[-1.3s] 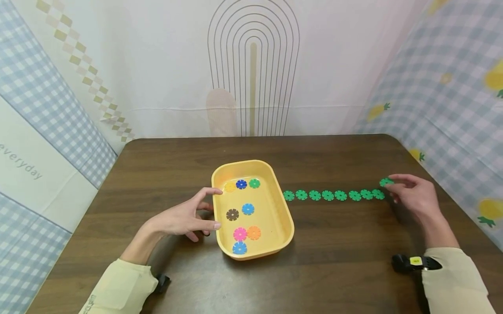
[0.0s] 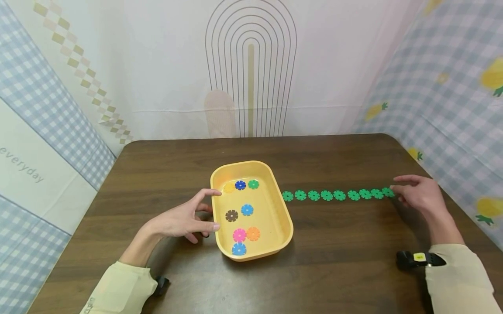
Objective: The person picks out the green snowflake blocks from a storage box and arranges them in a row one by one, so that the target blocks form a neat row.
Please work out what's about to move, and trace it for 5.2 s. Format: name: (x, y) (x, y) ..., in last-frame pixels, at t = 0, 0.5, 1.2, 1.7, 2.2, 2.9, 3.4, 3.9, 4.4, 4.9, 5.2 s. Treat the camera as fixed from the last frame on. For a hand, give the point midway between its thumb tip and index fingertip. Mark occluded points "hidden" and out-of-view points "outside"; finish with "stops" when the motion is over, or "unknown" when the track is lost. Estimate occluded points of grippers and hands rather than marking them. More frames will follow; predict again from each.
green snowflake block: (253, 184) (253, 184) (253, 184) (253, 184) (253, 185) (254, 185) (259, 189) (262, 192) (265, 177) (274, 172) (278, 172)
right hand: (393, 183) (347, 157) (270, 170) (260, 179) (255, 183) (255, 185) (262, 190) (267, 190) (271, 177) (280, 171) (282, 170)

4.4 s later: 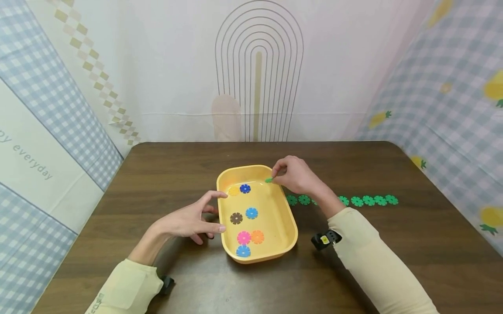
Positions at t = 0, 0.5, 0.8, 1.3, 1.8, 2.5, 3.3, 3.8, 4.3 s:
green snowflake block: (270, 180) (278, 175) (282, 175) (295, 175) (318, 178) (358, 180) (406, 192) (406, 198) (405, 199)
right hand: (275, 181) (284, 174) (286, 173) (297, 175) (319, 178) (359, 180) (409, 191) (409, 198) (409, 199)

